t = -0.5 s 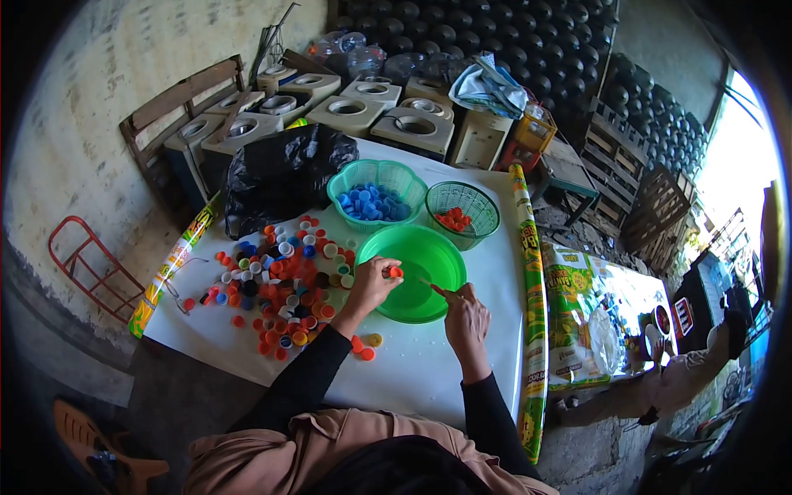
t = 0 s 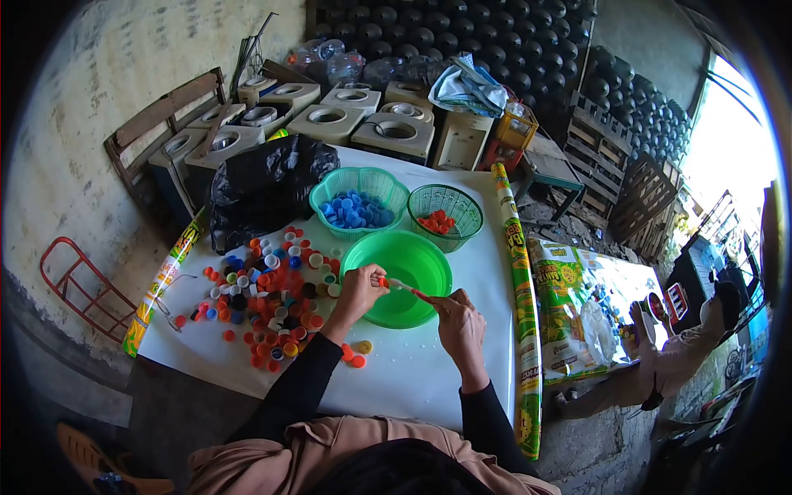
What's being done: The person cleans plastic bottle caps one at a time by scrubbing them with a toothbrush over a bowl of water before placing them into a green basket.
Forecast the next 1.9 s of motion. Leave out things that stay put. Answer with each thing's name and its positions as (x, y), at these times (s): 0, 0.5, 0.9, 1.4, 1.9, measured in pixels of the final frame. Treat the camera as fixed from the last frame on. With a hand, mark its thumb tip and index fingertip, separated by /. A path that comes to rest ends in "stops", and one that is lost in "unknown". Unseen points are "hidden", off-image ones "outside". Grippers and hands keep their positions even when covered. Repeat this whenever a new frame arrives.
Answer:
red and white toothbrush: (417, 293) (421, 286) (425, 302) (429, 306) (425, 310)
left hand: (389, 290)/(384, 275) (389, 278)/(383, 277) (398, 267)/(394, 265) (408, 214)/(405, 199) (300, 254)/(305, 244)
right hand: (439, 304)/(432, 299) (441, 304)/(437, 299) (443, 317)/(438, 312) (447, 329)/(446, 320) (443, 331)/(442, 321)

